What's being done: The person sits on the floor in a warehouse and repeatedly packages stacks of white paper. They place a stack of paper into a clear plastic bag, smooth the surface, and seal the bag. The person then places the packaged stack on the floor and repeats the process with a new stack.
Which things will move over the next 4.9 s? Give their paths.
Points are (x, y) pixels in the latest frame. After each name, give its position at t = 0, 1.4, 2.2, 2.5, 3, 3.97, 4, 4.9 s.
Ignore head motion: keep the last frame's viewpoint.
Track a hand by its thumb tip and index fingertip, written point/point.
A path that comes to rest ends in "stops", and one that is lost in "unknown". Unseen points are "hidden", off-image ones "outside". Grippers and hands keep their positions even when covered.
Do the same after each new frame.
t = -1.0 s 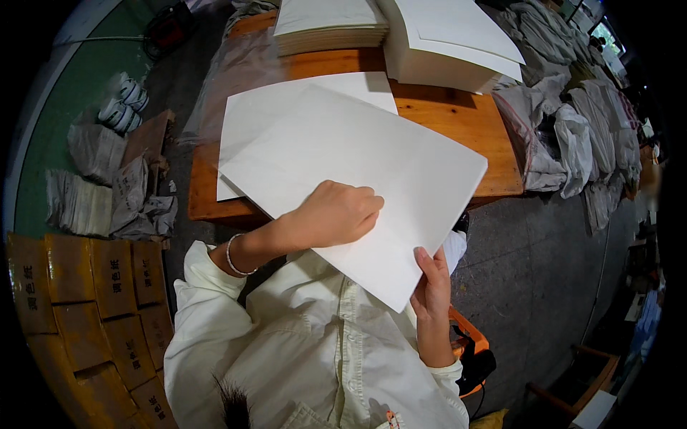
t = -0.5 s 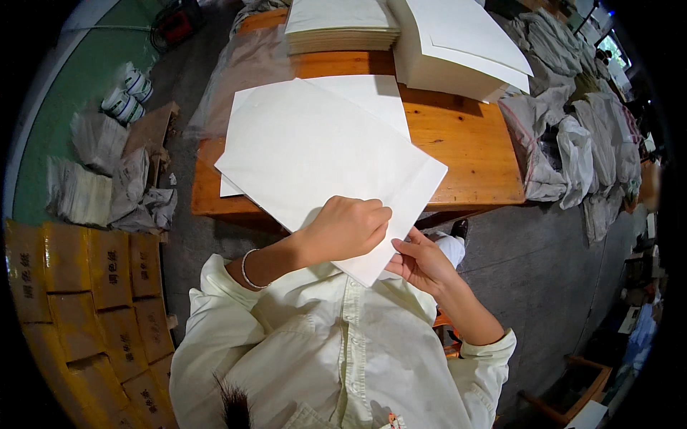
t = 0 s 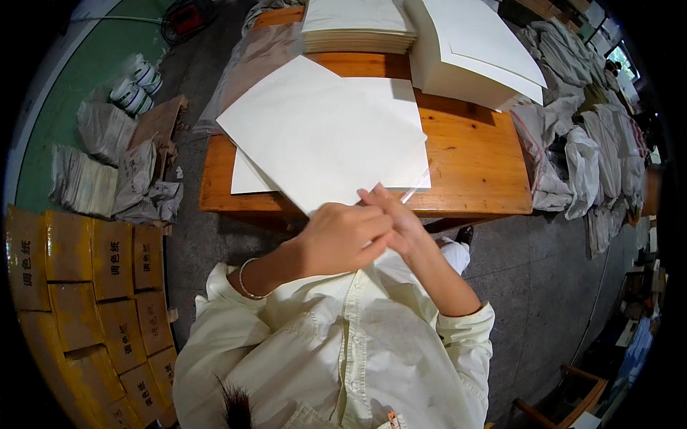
white paper stack in clear plastic bag: (324, 145) (328, 138) (314, 145) (314, 141) (303, 143) (353, 133) (352, 133) (358, 123)
left hand: (381, 237)/(373, 234) (345, 248)/(351, 252) (291, 251)/(280, 229) (296, 242)/(296, 235) (252, 222)/(260, 214) (280, 216)/(278, 208) (282, 216)/(280, 209) (280, 185)/(281, 183)
right hand: (368, 192)/(362, 184) (369, 248)/(371, 241) (566, 225)/(570, 222) (524, 170)/(529, 156) (410, 212)/(406, 171) (421, 223)/(422, 215) (421, 224)/(423, 216) (441, 195)/(438, 192)

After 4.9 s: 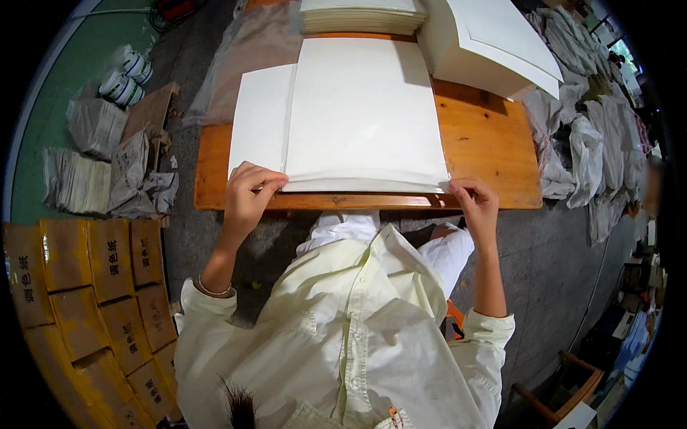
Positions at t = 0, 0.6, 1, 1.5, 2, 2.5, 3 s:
left hand: (280, 180)/(282, 178) (290, 175)/(290, 173) (288, 163)/(288, 160) (291, 167)/(287, 164) (292, 167)/(280, 146) (300, 175)/(332, 163) (388, 182)/(399, 158)
right hand: (453, 188)/(450, 185) (452, 176)/(448, 177) (450, 167)/(448, 167) (447, 167)/(453, 165) (446, 167)/(458, 158) (446, 173)/(435, 163) (449, 178)/(437, 157)

